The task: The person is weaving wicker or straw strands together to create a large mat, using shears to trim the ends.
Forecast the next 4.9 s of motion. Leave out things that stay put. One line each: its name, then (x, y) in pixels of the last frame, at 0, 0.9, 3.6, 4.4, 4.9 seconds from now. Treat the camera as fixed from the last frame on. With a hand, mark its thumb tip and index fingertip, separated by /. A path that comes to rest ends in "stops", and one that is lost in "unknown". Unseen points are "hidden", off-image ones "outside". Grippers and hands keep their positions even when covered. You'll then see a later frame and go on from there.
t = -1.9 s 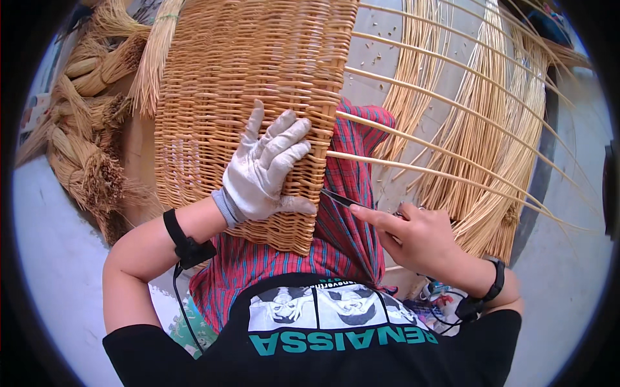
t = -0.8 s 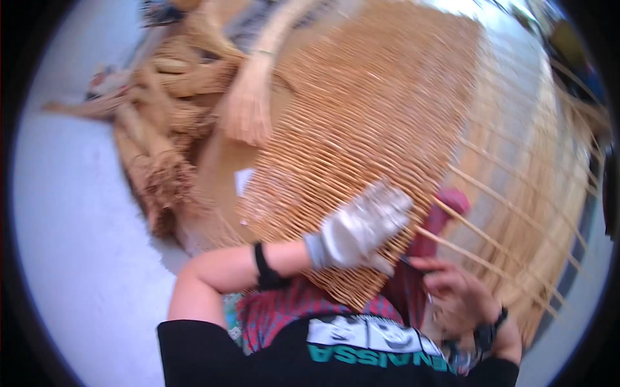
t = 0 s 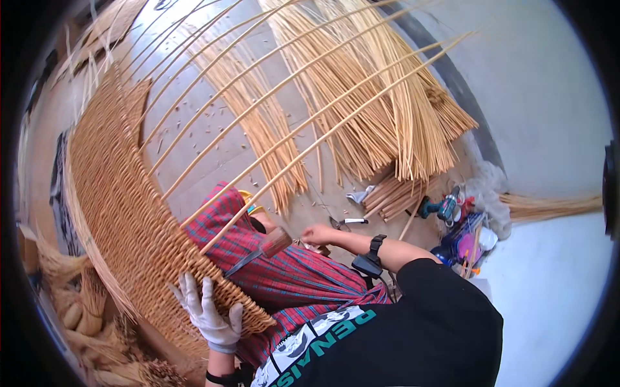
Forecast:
woven wicker mat: (140, 227) (142, 193) (123, 242) (146, 234) (144, 237)
wooden-handled awl: (263, 250) (254, 258) (251, 251) (250, 239) (263, 249)
long wicker rod: hidden (394, 145) (494, 131) (217, 305) (220, 318)
left hand: (238, 307)/(204, 280) (237, 307)/(204, 279) (231, 306)/(194, 286) (221, 304)/(213, 291) (226, 316)/(226, 300)
right hand: (296, 239)/(296, 238) (390, 185)/(394, 179) (463, 183)/(457, 179) (345, 182)/(342, 184) (340, 238)/(343, 217)

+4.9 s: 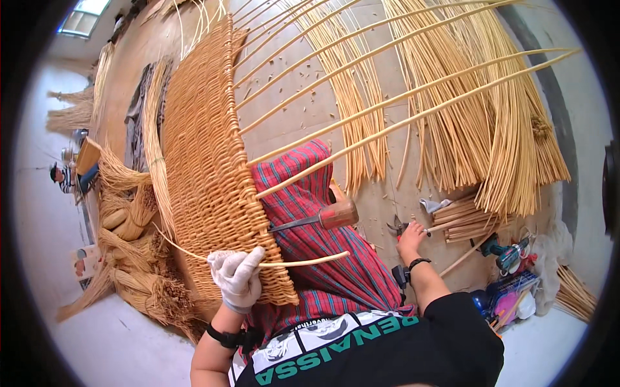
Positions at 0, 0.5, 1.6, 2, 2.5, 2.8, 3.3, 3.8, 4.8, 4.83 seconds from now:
woven wicker mat: (208, 164) (209, 183) (196, 189) (182, 186) (173, 184) (179, 188) (195, 178) (207, 180) (207, 188) (206, 188)
wooden-handled awl: (322, 219) (320, 208) (321, 209) (321, 214) (296, 219) (316, 214) (314, 210) (322, 218) (332, 198) (333, 197)
red-handled shears: (401, 229) (389, 258) (413, 220) hidden hidden hidden (376, 234) stops
long wicker rod: (247, 264) (251, 263) (247, 261) (216, 246) (266, 193) outside (399, 165) (407, 175) (395, 188) (392, 184)
left hand: (255, 265)/(262, 251) (253, 266)/(265, 254) (269, 267)/(276, 255) (277, 258)/(285, 244) (274, 253)/(260, 242) (281, 247)/(263, 227) (278, 256)/(255, 226) (283, 261)/(259, 228) (287, 264)/(250, 220) (288, 265)/(251, 220)
right hand: (403, 239)/(415, 220) (392, 269)/(393, 240) (405, 224)/(413, 212) (372, 222)/(354, 219) (295, 217)/(289, 207) (325, 159)/(314, 139) (326, 187)/(332, 186) (335, 197)/(344, 197) (337, 211)/(334, 202) (337, 208)/(333, 199)

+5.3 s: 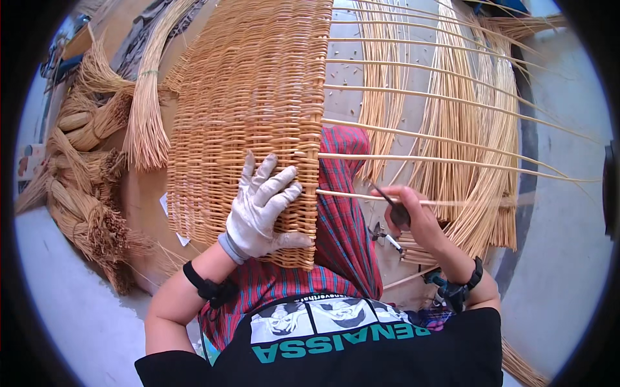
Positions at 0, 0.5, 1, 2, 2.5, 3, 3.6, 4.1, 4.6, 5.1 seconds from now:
woven wicker mat: (250, 121) (249, 126) (251, 124) (250, 121) (249, 124) (278, 123) (238, 71) (244, 70) (246, 90) (243, 116)
wooden-handled awl: (394, 208) (363, 237) (364, 236) (350, 236) (350, 238) (358, 242) (324, 246) (332, 238) (339, 229) (351, 226)
long wicker rod: (446, 203) (442, 185) (445, 191) (436, 213) (437, 209) (451, 192) (431, 234) (449, 209) (447, 191) (445, 189)
long wicker rod: hidden hidden hidden hidden hidden hidden hidden (378, 136) (454, 183) (432, 261)
left hand: (309, 244)/(299, 188) (308, 253)/(298, 188) (308, 253)/(299, 187) (305, 250)/(292, 195) (303, 254)/(293, 194) (282, 306)/(275, 200) (271, 277)/(270, 222) (279, 266)/(274, 219) (287, 278)/(280, 213) (290, 277)/(285, 207)
right hand: (401, 184)/(375, 190) (378, 257)/(364, 233) (378, 256)/(357, 236) (364, 251)/(339, 239) (357, 260)/(319, 234) (369, 235)/(313, 229) (346, 174)/(348, 166) (360, 170)/(363, 167) (423, 211)/(426, 201) (361, 235)/(377, 236)

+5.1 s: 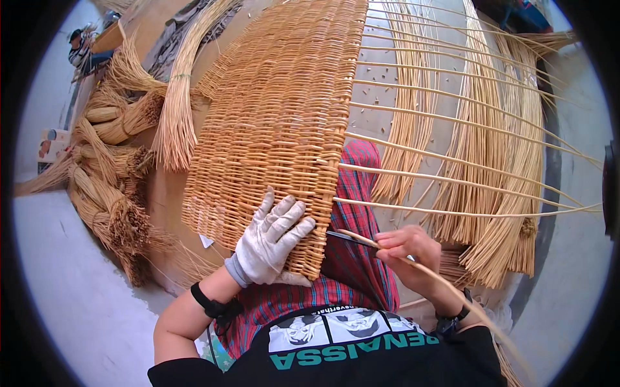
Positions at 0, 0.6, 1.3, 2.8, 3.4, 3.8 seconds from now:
woven wicker mat: (276, 131) (276, 134) (277, 136) (271, 154) (269, 148) (275, 150)
wooden-handled awl: (373, 244) (365, 238) (404, 245) (374, 276) (372, 264) (373, 262)
long wicker rod: (465, 214) (458, 214) (451, 211) (455, 199) (452, 200) (457, 216)
long wicker rod: (446, 283) (459, 243) (444, 241) (456, 231) (443, 222) (449, 237)
left hand: (309, 287)/(311, 221) (310, 284)/(312, 222) (312, 283)/(308, 215) (324, 279)/(320, 207) (332, 262)/(328, 205) (329, 264)/(328, 212)
right hand: (382, 254)/(396, 256) (371, 229)/(351, 228) (396, 268)/(396, 253) (389, 295)/(368, 276) (387, 278)/(364, 262) (376, 274)/(356, 260)

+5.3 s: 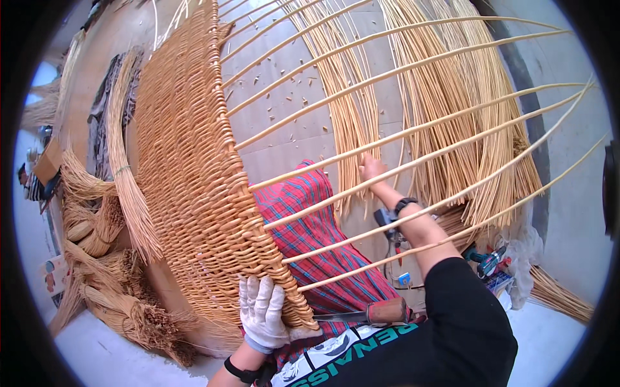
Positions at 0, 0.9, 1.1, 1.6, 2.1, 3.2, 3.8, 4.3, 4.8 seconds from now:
woven wicker mat: (189, 174) (203, 249) (198, 247) (206, 248) (205, 245) (203, 241) (207, 238) (199, 241) (183, 238)
wooden-handled awl: (368, 314) (362, 303) (361, 299) (362, 294) (355, 287) (397, 274) hidden hidden hidden
long wicker rod: (455, 198) (412, 213) (414, 209) (406, 212) (407, 211) (407, 211) (410, 215) (409, 204) (418, 196)
long wicker rod: (465, 232) (413, 251) (417, 248) (416, 248) (411, 248) (407, 251) (405, 255) (418, 242) (431, 238)
long wicker rod: (363, 131) (453, 315) (466, 301) (448, 314) (455, 323) (430, 227) (446, 191) (444, 198) (486, 268)
left hand: (317, 331)/(275, 288) (316, 330)/(268, 274) (318, 324)/(269, 268) (322, 318)/(278, 266) (323, 313)/(282, 263) (320, 313)/(280, 266) (321, 316)/(288, 268) (324, 315)/(283, 265) (325, 314)/(280, 261)
right hand: (357, 169)/(361, 164) (443, 320)/(455, 308) (428, 310)/(440, 308) (413, 315)/(423, 314) (370, 300)/(344, 288) (387, 294)/(388, 278) (335, 293)/(339, 286) (345, 282)/(348, 281) (358, 298)/(354, 289)

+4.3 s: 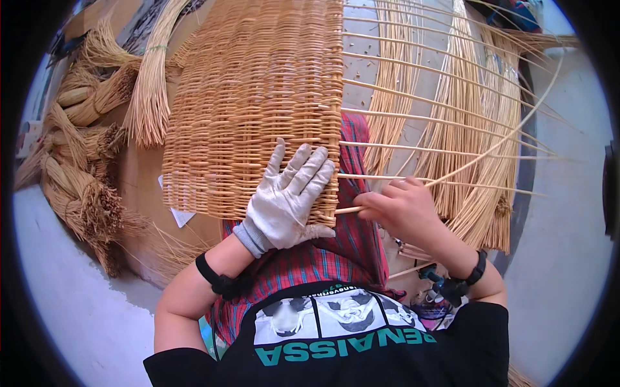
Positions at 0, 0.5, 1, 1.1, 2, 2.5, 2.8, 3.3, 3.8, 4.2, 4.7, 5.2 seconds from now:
woven wicker mat: (260, 106) (250, 93) (245, 88) (259, 83) (269, 88) (366, 169) (377, 147) (370, 123) (330, 115) (303, 179) (282, 157) (274, 171)
wooden-handled awl: hidden hidden hidden hidden (292, 232) (444, 186) (466, 206) (438, 230) (482, 218) (523, 130) (474, 91) (526, 98)
long wicker rod: (455, 152) (467, 144) (488, 140) (497, 146) hidden hidden hidden hidden hidden hidden hidden hidden
long wicker rod: (450, 183) (464, 179) (480, 189) (489, 196) hidden hidden hidden hidden hidden hidden hidden hidden
long wicker rod: (475, 161) (492, 220) (492, 168) (505, 185) (493, 163) hidden hidden hidden hidden hidden hidden hidden
left hand: (333, 236)/(330, 163) (340, 231)/(332, 157) (304, 251)/(312, 190) (278, 246)/(277, 188) (189, 197)/(145, 159) (311, 280)/(334, 271) (383, 312)/(410, 305) (230, 32)/(236, 25) (210, 151)/(228, 119) (251, 289)/(261, 281) unknown
right hand: (370, 207)/(374, 207) (381, 222)/(382, 211) (343, 222)/(347, 214) (327, 248)/(326, 241) (302, 248)/(295, 230) (420, 206)/(437, 184) (443, 224)/(460, 204) (429, 229)/(442, 218) (474, 212)/(475, 215) (513, 134)/(515, 133) (465, 100)/(468, 104) (498, 106)/(514, 107)

